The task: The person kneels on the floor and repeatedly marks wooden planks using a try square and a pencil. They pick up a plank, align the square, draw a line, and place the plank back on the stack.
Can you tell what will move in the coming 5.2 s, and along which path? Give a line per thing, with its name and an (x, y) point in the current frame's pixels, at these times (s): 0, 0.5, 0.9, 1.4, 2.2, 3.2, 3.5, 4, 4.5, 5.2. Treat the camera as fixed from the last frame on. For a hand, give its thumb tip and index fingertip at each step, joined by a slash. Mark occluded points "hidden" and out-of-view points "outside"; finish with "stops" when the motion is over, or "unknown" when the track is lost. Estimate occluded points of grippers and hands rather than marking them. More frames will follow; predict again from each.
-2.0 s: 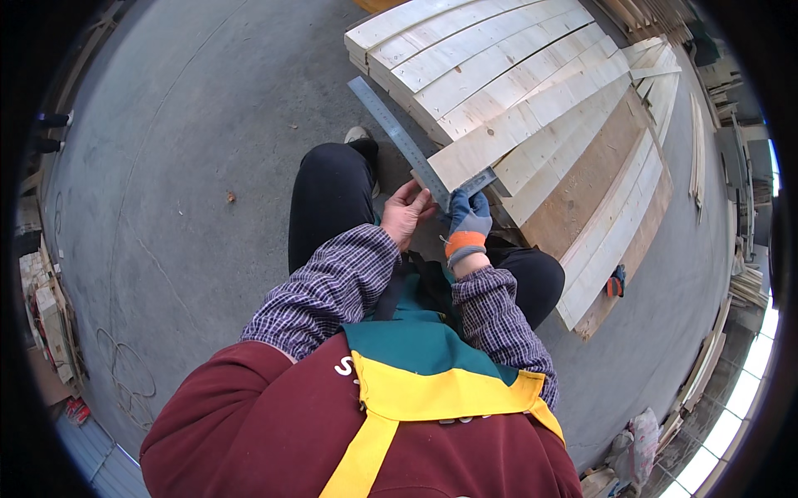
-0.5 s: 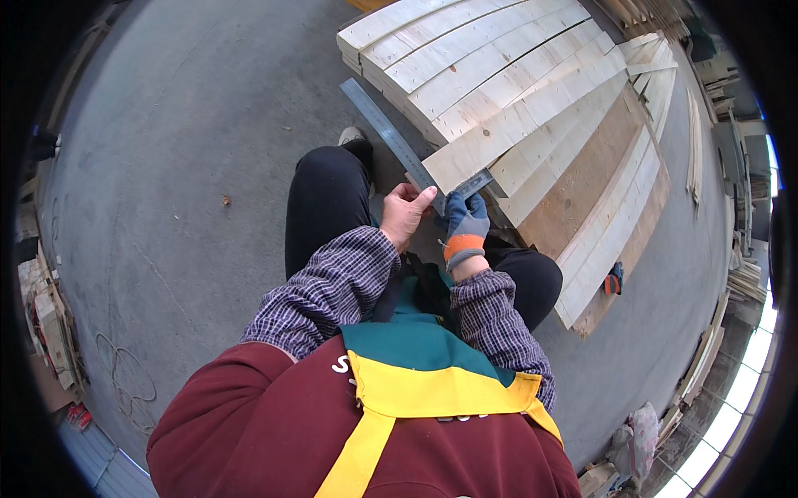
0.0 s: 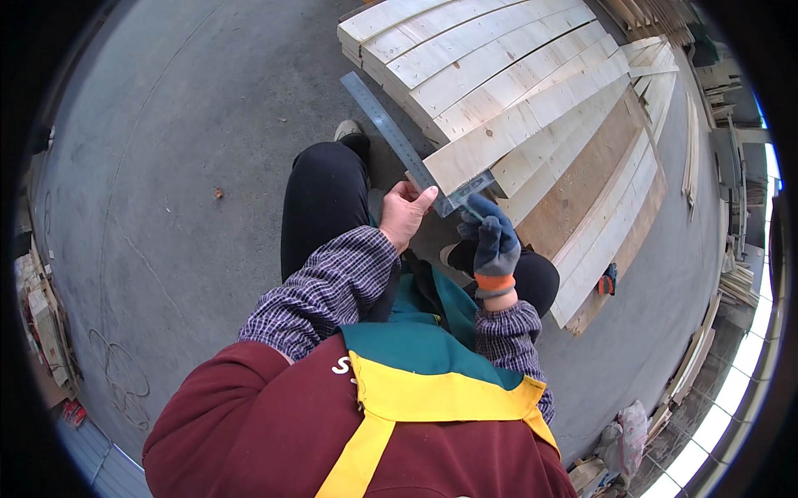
steel try square: (397, 138) (396, 139) (396, 137) (395, 136) (394, 136) (398, 138) (400, 139) (606, 196) (562, 258) (584, 283)
green pencil: (474, 213) (475, 213) (474, 212) (475, 207) (475, 205) hidden hidden hidden hidden (507, 73)
pale wooden plank: (532, 116) (534, 116) (534, 115) (532, 114) (532, 113) (540, 114) (541, 114) (544, 118) (577, 104) (468, 147)
left hand: (435, 188)/(428, 193) (436, 190)/(428, 191) (436, 189)/(429, 191) (436, 188)/(429, 190) (438, 188)/(429, 191) (435, 187)/(427, 191) (432, 183)/(426, 187) (432, 187)/(400, 148) (445, 172)/(433, 130) (186, 364)/(138, 287)
right hand: (490, 220)/(480, 198) (469, 212)/(474, 200) (463, 211)/(466, 200) (466, 205)/(468, 196) (466, 203)/(467, 196) (459, 171)/(458, 153) (466, 185)/(494, 179) (605, 253)/(616, 251) (562, 296)/(556, 300) (444, 165)/(477, 79)

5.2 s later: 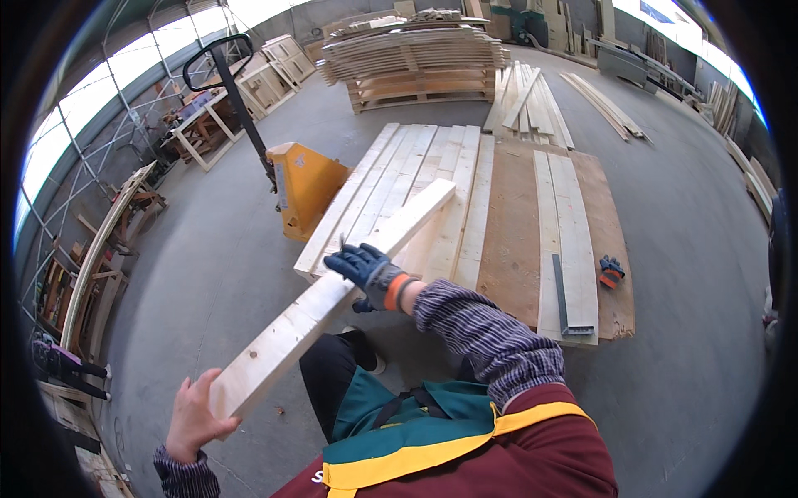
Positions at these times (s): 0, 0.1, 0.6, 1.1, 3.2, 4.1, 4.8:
steel try square: (560, 296) (560, 296) (560, 296) (560, 296) (569, 308) (368, 325) (367, 327)
green pencil: (342, 244) (318, 251) (328, 97) hidden hidden hidden hidden
pale wooden plank: (334, 286) (331, 298) (196, 108) (534, 215) (418, 245) stops
left hand: (238, 423)/(216, 375) (234, 439)/(211, 391) (226, 370)/(195, 349) (409, 379)/(395, 358) (392, 343)/(395, 338) (404, 344)/(404, 339) (404, 343)/(403, 341)
right hand: (356, 305)/(328, 258) (349, 310)/(313, 267) (282, 216)/(306, 117) (585, 123)/(575, 132) (591, 347)/(587, 349) (426, 324)/(427, 319) (420, 324)/(425, 318)

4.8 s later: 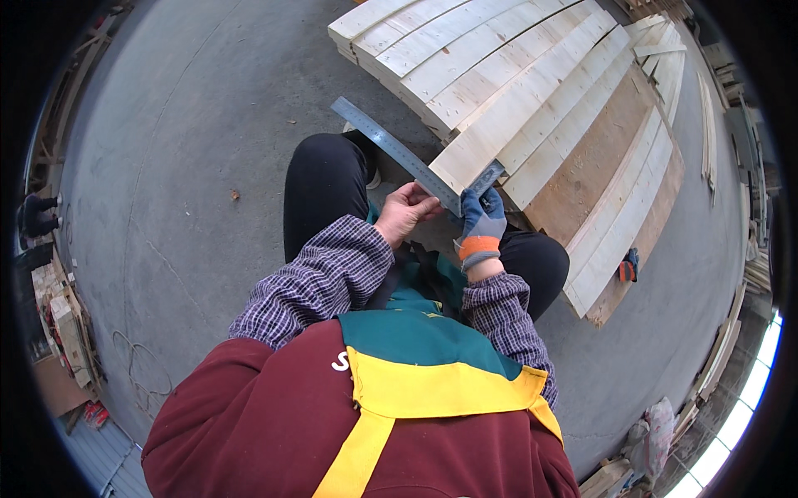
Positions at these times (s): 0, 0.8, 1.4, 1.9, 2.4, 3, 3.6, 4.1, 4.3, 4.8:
green pencil: hidden hidden hidden hidden (491, 210) (455, 172) (453, 166) (483, 194) (451, 169) hidden
right hand: (469, 187)/(475, 181) (467, 189)/(473, 182) (467, 189)/(472, 182) (508, 206)/(516, 193) (485, 207)/(484, 194) (453, 173)/(449, 165) (447, 168)/(445, 162) (475, 190)/(472, 185) (443, 169)/(445, 163) (478, 185)/(496, 175)

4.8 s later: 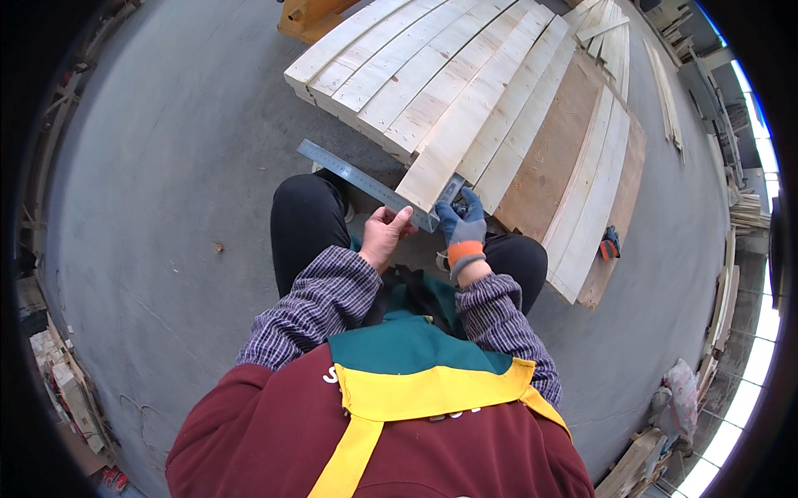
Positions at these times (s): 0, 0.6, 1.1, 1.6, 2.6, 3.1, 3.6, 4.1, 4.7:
steel try square: (370, 186) (520, 153) (501, 150) stops
green pencil: hidden hidden hidden hidden (593, 258) (577, 264) (590, 230) (555, 205) (497, 170)
pale wooden plank: (480, 100) (472, 103) (491, 95) (487, 124) (595, 211) (582, 202) (588, 175) (588, 182) (588, 182)
left hand: (409, 208)/(406, 215) (399, 208)/(398, 207) (392, 236)/(393, 230) (388, 299)/(377, 280) (543, 330)/(529, 319) (485, 289)/(480, 295) (437, 254)/(437, 259) (438, 234)/(435, 234) (470, 187)/(454, 152)
right hand: (444, 199)/(459, 187) (525, 185)/(537, 185) (486, 191)/(483, 195) (460, 168)/(452, 172) (553, 260)/(587, 252) (539, 270)/(573, 258) (555, 232)/(586, 226) (545, 174)/(545, 164) (480, 200)/(489, 184)

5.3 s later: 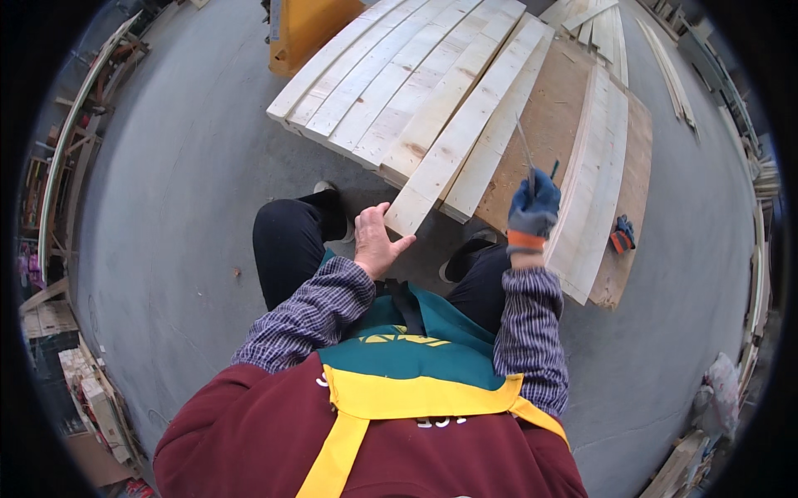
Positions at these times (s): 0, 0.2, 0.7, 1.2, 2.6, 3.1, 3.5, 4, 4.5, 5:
steel try square: (527, 154) (524, 160) hidden hidden (311, 184) (304, 186) stops
green pencil: (554, 171) (555, 199) (495, 165) (471, 154) hidden hidden hidden hidden hidden hidden
pale wooden plank: (470, 122) (468, 120) (467, 142) (475, 122) (399, 104) stops
left hand: (408, 236)/(383, 206) (400, 214)/(398, 218) (375, 267)/(373, 268) (355, 269)/(353, 265) (336, 208)/(337, 204) (330, 210)/(336, 204) (336, 218)/(339, 208) stops
right hand: (524, 186)/(531, 175) (531, 197)/(538, 194) (477, 157)/(485, 158) (454, 149)/(466, 149) (388, 204)/(381, 173) (361, 205)/(363, 205) (357, 207)/(360, 208) stops

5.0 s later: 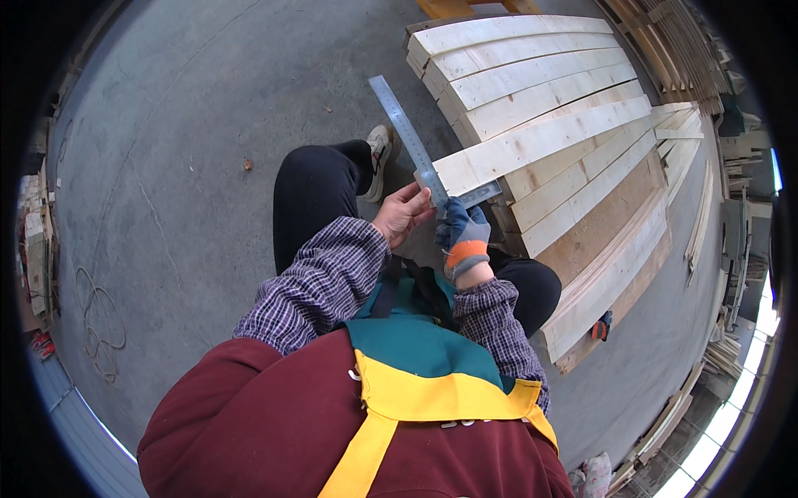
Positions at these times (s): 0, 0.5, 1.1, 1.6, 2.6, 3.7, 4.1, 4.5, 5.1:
green pencil: hidden hidden hidden (483, 217) (458, 175) (465, 185) (473, 199) (476, 205) (464, 183)
right hand: (453, 197)/(450, 199) (452, 198)/(448, 200) (468, 208)/(467, 206) (483, 214)/(478, 200) (452, 172)/(449, 163) (456, 178)/(452, 170) (465, 196)/(461, 190) (467, 203)/(463, 197) (459, 180)/(455, 171)

